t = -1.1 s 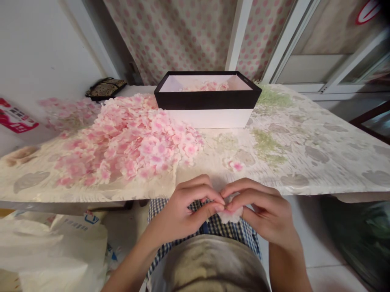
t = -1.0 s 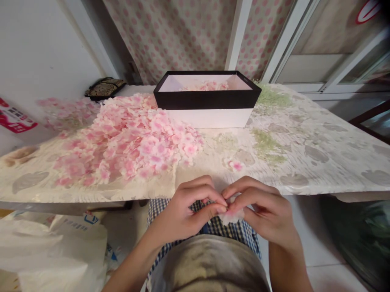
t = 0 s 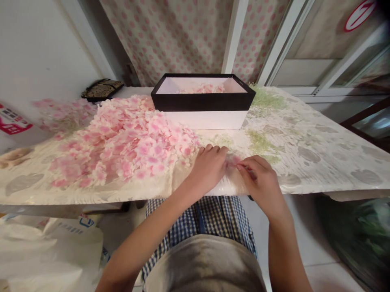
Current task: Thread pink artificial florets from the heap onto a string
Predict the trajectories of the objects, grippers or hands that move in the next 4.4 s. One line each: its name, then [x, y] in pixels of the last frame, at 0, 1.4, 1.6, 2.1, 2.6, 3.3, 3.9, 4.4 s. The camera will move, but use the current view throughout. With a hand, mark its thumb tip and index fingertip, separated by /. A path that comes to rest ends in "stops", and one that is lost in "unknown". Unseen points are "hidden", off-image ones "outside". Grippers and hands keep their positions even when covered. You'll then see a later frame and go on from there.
pink artificial floret: [235, 163] [232, 165] [228, 169] [223, 171] [218, 173] [215, 176] [215, 178] [199, 171]
left hand: [223, 160]/[227, 155] [221, 167]/[235, 168] [218, 173]/[229, 174] [221, 173]/[214, 163] [216, 172]/[214, 175] [216, 180]/[208, 167] [213, 180]/[206, 170] [195, 171]/[188, 164]
right hand: [241, 166]/[238, 168] [236, 158]/[234, 165] [231, 162]/[229, 170] [231, 167]/[223, 176] [219, 174]/[219, 181] [219, 176]/[221, 187] [216, 178]/[220, 190] [261, 158]/[254, 158]

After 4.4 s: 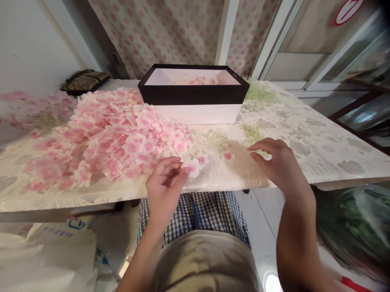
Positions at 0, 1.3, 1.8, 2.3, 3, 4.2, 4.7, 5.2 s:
pink artificial floret: [191, 168] [191, 170] [196, 176] [201, 175] [240, 157] [222, 209] [223, 203] [222, 214]
left hand: [188, 168]/[180, 161] [188, 169]/[182, 163] [193, 175]/[189, 170] [200, 180]/[195, 176] [185, 163]/[192, 160] [212, 181]/[205, 200] [215, 190]/[212, 196] [213, 196]/[203, 210]
right hand: [254, 153]/[248, 153] [232, 154]/[225, 156] [211, 180]/[208, 181] [205, 182]/[208, 185] [239, 156]/[240, 155] [226, 202]/[219, 205] [224, 196]/[219, 200] [221, 209]/[217, 213]

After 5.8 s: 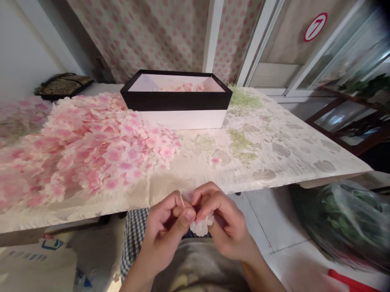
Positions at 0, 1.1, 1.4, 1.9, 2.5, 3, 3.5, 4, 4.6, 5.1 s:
pink floret on a thin stem: hidden [192, 163] [185, 160] stops
pink artificial floret: [215, 161] [215, 161] [216, 159] [208, 169] [166, 176] [166, 176] [168, 179] [181, 183] [200, 199] [254, 185]
left hand: [192, 208]/[187, 221] [179, 166]/[183, 171] [177, 166]/[183, 168] [206, 171]/[207, 166] [165, 177]/[160, 175] [165, 177]/[160, 176] [165, 179]/[162, 179] [179, 185]/[176, 179] [196, 205]/[201, 201] [169, 223]/[172, 231]
right hand: [203, 215]/[198, 222] [233, 158]/[228, 159] [218, 158]/[221, 164] [214, 170]/[216, 174] [223, 150]/[219, 157] [229, 149]/[226, 153] [230, 140]/[226, 144] [217, 164]/[217, 165] [203, 206]/[205, 210] [253, 182]/[257, 184]

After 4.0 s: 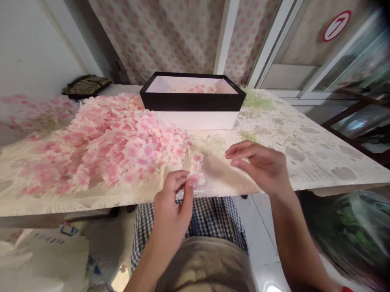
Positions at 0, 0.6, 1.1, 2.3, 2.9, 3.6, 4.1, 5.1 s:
pink artificial floret: [195, 179] [215, 195] [269, 185] [237, 208] [228, 218] [211, 232] [212, 227] [217, 233]
left hand: [192, 181]/[189, 176] [209, 201]/[214, 198] [178, 219]/[180, 227] [170, 244]/[168, 255] [141, 174]/[145, 171] [193, 219]/[197, 199] [198, 225]/[208, 207] [194, 165]/[196, 170]
right hand: [230, 163]/[231, 164] [216, 203]/[219, 206] [266, 184]/[271, 185] [236, 204]/[236, 205] [228, 211]/[227, 214] [215, 224]/[209, 237] [208, 230]/[214, 236] [217, 230]/[218, 238]

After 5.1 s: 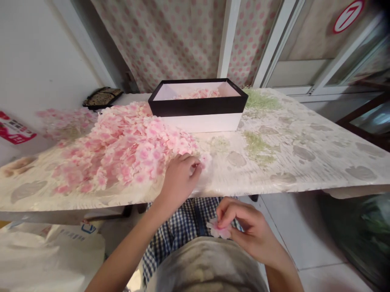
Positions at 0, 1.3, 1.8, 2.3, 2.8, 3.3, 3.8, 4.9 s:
pink floret on a thin stem: [202, 163] [209, 194] [201, 188] [207, 193] [216, 222] [195, 265] [201, 265] hidden
pink artificial floret: [219, 228] [214, 227] [215, 229] [218, 228] [235, 248] [228, 240] [226, 239] hidden
left hand: [199, 166]/[201, 171] [212, 197]/[214, 203] [205, 192]/[206, 198] [208, 201]/[210, 210] [210, 210]/[216, 216] [217, 233]/[222, 239] [216, 230]/[217, 241] [178, 169]/[182, 165]
right hand: [221, 227]/[222, 233] [222, 224]/[213, 238] [222, 227]/[216, 240] [223, 226]/[217, 238] [233, 239]/[233, 257] [223, 240]/[226, 243] [220, 230]/[232, 239] [239, 150]/[235, 148]

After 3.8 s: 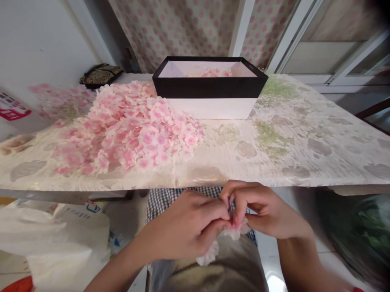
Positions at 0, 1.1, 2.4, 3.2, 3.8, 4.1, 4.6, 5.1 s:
left hand: [223, 220]/[224, 231] [183, 155]/[187, 152] [182, 149]/[175, 141] [183, 149]/[178, 147] [178, 147]/[179, 147] [177, 146]/[176, 147] [186, 152]/[182, 146] [191, 149]/[187, 152]
right hand: [229, 221]/[242, 231] [250, 139]/[245, 137] [266, 140]/[256, 136] [266, 137]/[256, 135] [269, 139]/[263, 133] [267, 139]/[260, 138] [272, 140]/[265, 136] [260, 139]/[258, 133]

